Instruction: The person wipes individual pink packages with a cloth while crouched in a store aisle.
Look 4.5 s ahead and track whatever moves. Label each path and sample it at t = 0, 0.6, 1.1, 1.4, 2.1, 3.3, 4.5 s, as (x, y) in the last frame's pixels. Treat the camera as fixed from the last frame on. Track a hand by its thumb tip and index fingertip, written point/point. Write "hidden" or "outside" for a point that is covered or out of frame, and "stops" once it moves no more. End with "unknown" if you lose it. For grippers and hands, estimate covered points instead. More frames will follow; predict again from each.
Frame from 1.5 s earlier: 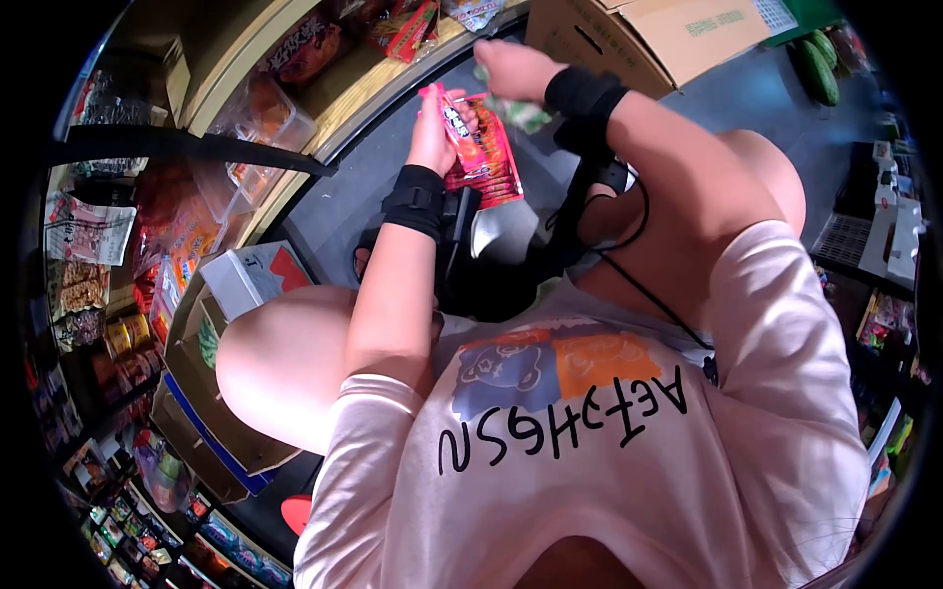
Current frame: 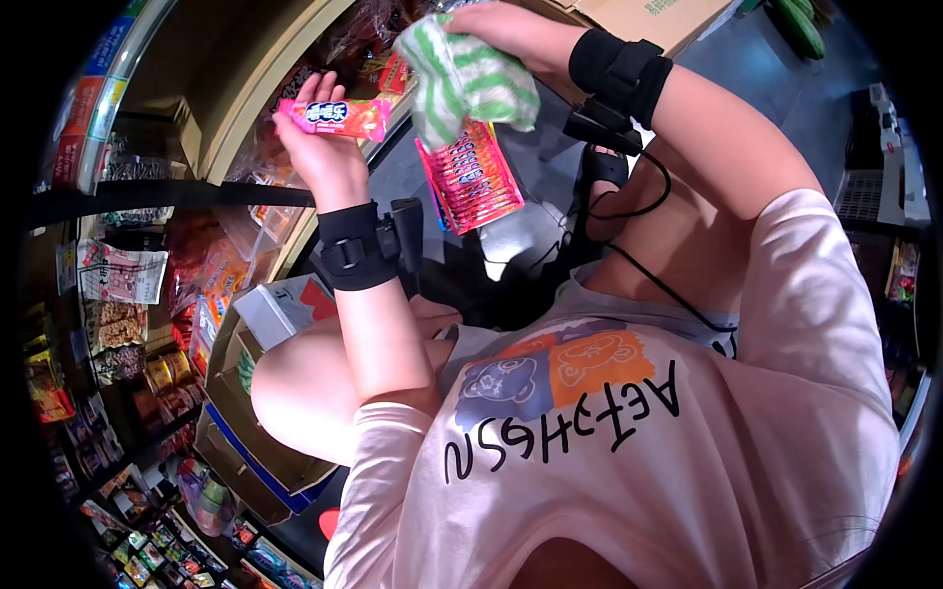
pink candy packet: (334, 118) (403, 99) (391, 84) (398, 92) (369, 75) (405, 76) (419, 80)
green and white striped cloth: (464, 81) (456, 95) (450, 128) (464, 144) (471, 120) (525, 105) (532, 112)
left hand: (280, 112)/(316, 78) (368, 67)/(405, 42) (372, 67)/(402, 38) (366, 71)/(396, 44) (334, 77)/(356, 76) (387, 73)/(389, 77) (420, 77)/(426, 83)
right hand: (447, 33)/(437, 43) (429, 40)/(416, 49) (412, 84)/(394, 88) (407, 115)/(400, 122) (421, 89)/(418, 92) (436, 82)/(447, 72) (435, 91)/(450, 85)

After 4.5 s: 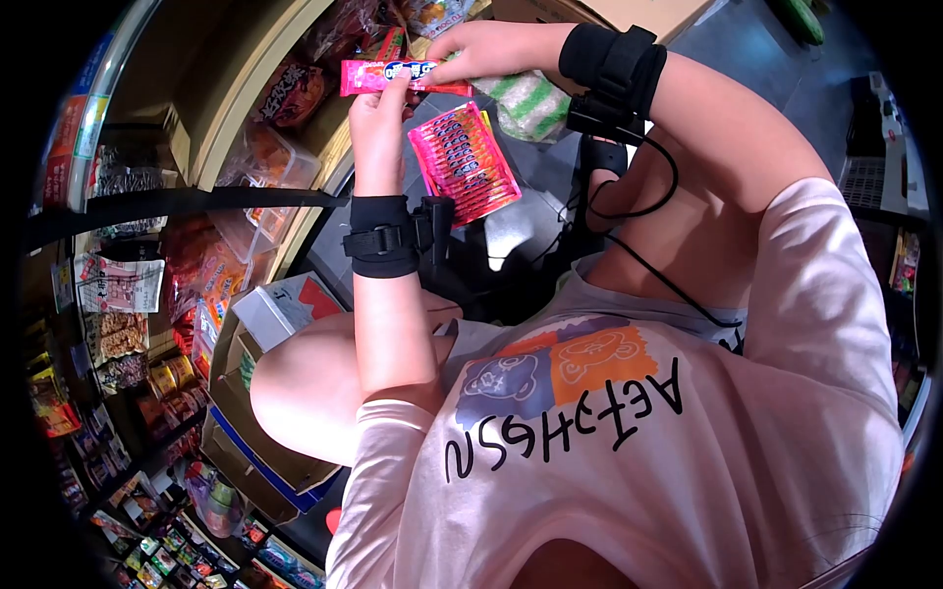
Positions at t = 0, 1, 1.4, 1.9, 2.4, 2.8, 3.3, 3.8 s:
pink candy packet: (405, 75) (426, 90) (463, 166) (459, 168) hidden hidden hidden hidden
green and white striped cloth: (525, 103) (535, 108) (551, 171) (539, 142) (534, 129) (544, 186) (533, 177) hidden
left hand: (405, 72)/(413, 78) (400, 93)/(401, 96) (435, 177)/(430, 174) (433, 185)/(428, 185) (457, 151)/(439, 128) (478, 162)/(454, 139) (408, 156)/(391, 155) (412, 173)/(439, 166)
right hand: (422, 85)/(438, 79) (455, 101)/(465, 86) (500, 160)/(494, 152) (498, 157)/(498, 157) (482, 163)/(498, 158) (486, 155)/(508, 157) (497, 130)/(510, 141) (479, 148)/(482, 156)

